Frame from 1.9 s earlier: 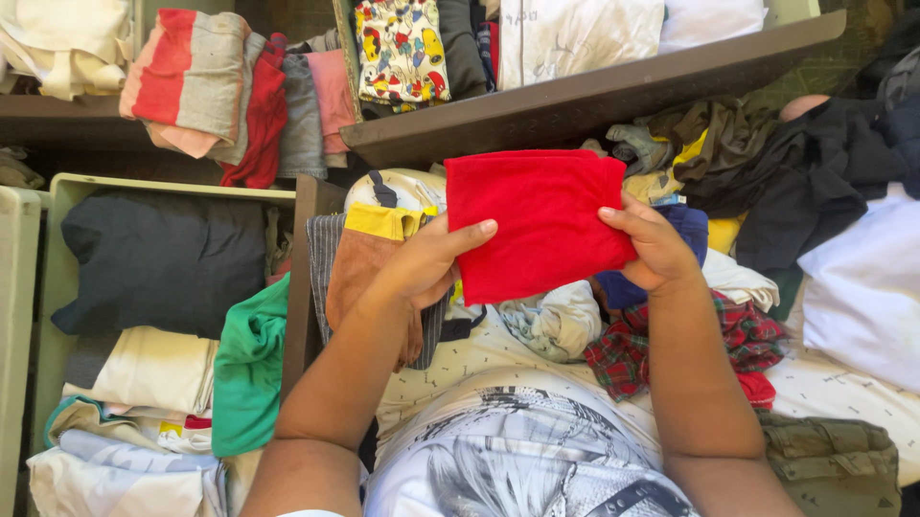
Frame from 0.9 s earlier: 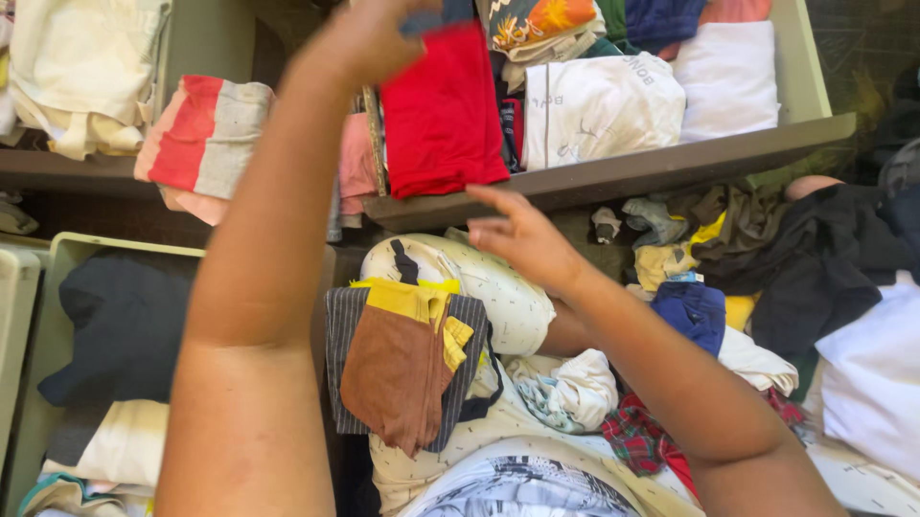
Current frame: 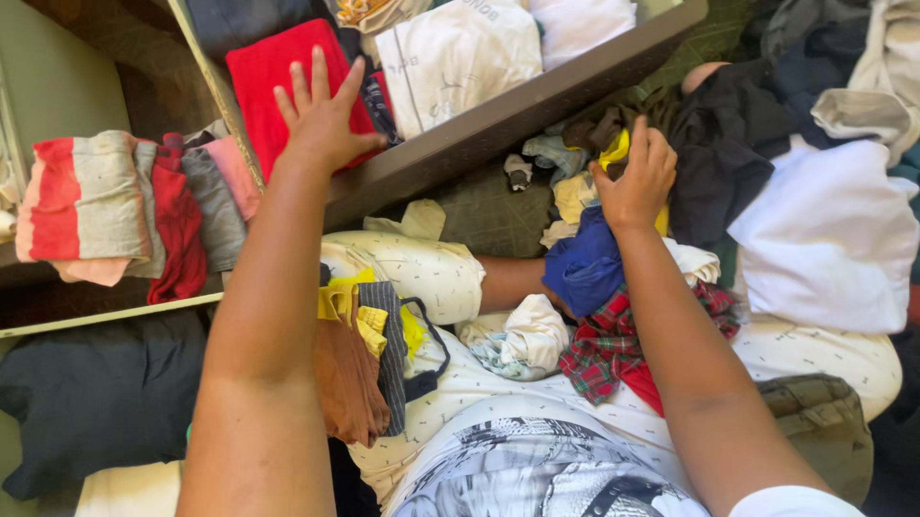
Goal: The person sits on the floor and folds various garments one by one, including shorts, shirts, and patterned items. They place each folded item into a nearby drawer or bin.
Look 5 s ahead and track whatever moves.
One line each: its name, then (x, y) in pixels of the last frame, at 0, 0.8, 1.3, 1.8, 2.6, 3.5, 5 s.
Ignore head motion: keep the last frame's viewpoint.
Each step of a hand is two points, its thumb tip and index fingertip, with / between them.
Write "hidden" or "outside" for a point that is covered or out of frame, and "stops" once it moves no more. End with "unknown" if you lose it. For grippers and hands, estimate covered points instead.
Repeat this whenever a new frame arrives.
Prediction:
dark brown and yellow garment: (618, 132) (588, 256) (646, 180) (562, 176) (532, 179) outside (471, 72)
left hand: (391, 143)/(362, 57) (575, 248)/(616, 193) (517, 209)/(556, 189) (533, 231)/(570, 173) (498, 211)/(462, 130) (373, 22)/(373, 3) (461, 135)/(463, 33)
right hand: (599, 163)/(635, 125) (637, 227)/(652, 195) (701, 184)/(699, 161) (570, 246)/(578, 212) (600, 192)/(637, 137) (551, 7)/outside (482, 111)/outside

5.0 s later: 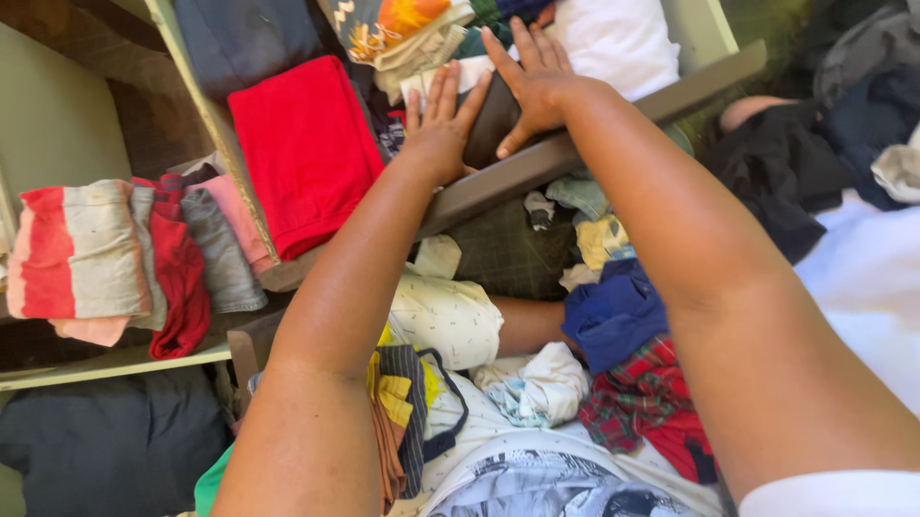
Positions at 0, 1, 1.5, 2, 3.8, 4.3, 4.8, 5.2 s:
dark brown and yellow garment: (493, 118) (522, 95) (463, 76) hidden (101, 383) hidden hidden hidden
light blue denim pants: (581, 194) (581, 194) (581, 194) (602, 227) (40, 326) (72, 286) (69, 339) (69, 339)
yellow and gray dotted garment: (599, 238) (599, 238) (599, 238) (599, 238) (599, 238) (519, 273) (596, 302) (623, 272)
left hand: (481, 183)/(484, 75) (499, 155)/(499, 84) (447, 93)/(446, 56) (79, 216)/outside (16, 277)/outside (135, 280)/(23, 255) (567, 343)/(567, 261) (474, 266)/(478, 255)
right hand: (505, 160)/(486, 31) (583, 223)/(623, 175) (585, 236)/(614, 187) (583, 236)/(608, 196) (642, 260)/(601, 235) (551, 294)/(553, 249) (650, 282)/(638, 275) (817, 256)/(793, 255)

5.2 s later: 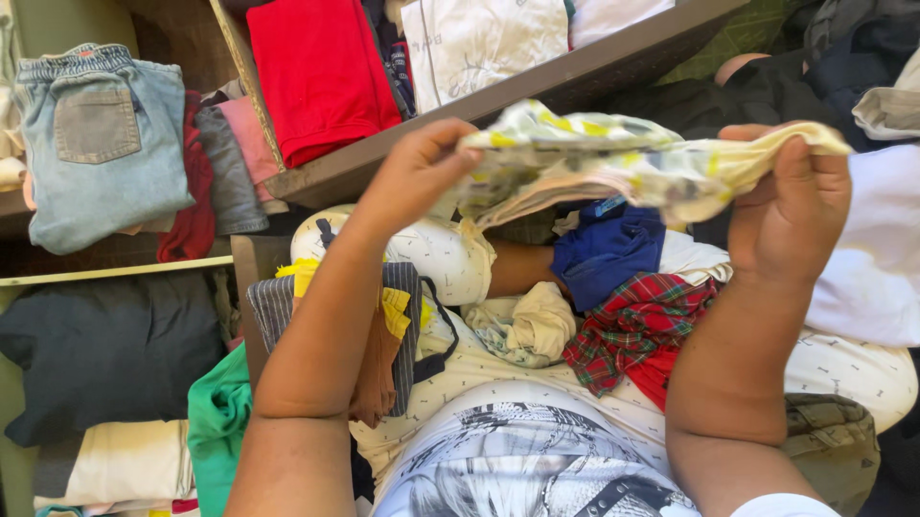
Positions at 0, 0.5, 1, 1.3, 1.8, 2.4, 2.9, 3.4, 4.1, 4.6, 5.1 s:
yellow and gray dotted garment: (618, 162) (610, 162) (534, 157) (537, 164) (532, 159) (547, 221) (522, 216) (555, 230) outside (497, 7) (502, 19)
left hand: (476, 155)/(480, 149) (402, 96)/(437, 73) (412, 123)/(414, 80) (391, 124)/(400, 84) (403, 162)/(404, 132) (341, 126)/(426, 115) (358, 153)/(435, 110) (509, 189)/(506, 169) outside (462, 8)/outside (484, 73)/outside
right hand: (802, 141)/(780, 145) (867, 129)/(808, 115) (672, 167)/(649, 135) (644, 192)/(741, 100) (642, 187)/(647, 154) (769, 165)/(738, 150) (666, 190)/(570, 179) (615, 215)/(578, 175) (631, 163)/(593, 152) (618, 158)/(586, 146) (627, 160)/(604, 146)

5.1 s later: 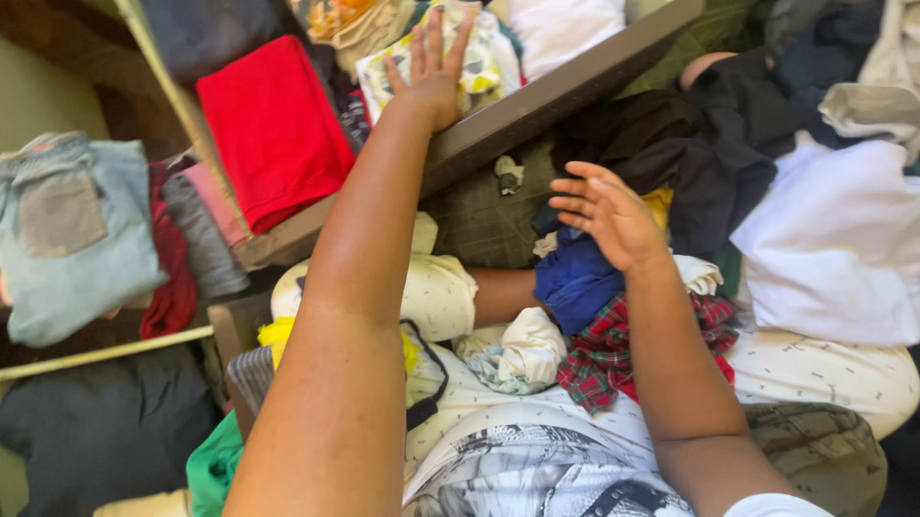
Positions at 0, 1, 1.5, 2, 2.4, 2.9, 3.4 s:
yellow and gray dotted garment: (453, 65) (421, 125) stops
black elastic-waist pants: (690, 158) (706, 188) (630, 395) outside hidden (657, 355) (613, 314)
left hand: (449, 110)/(466, 22) (523, 253)/(524, 180) (458, 248)/(477, 202) (451, 259)/(446, 171) (540, 241)/(518, 147) (545, 245)/(569, 152) (578, 398)/(595, 371)
right hand: (597, 183)/(574, 169) (570, 201)/(566, 185) (729, 235)/(723, 216) (813, 108)/(778, 129) (580, 239)/(604, 184) (842, 191)/(818, 157) (726, 369)/(689, 338)

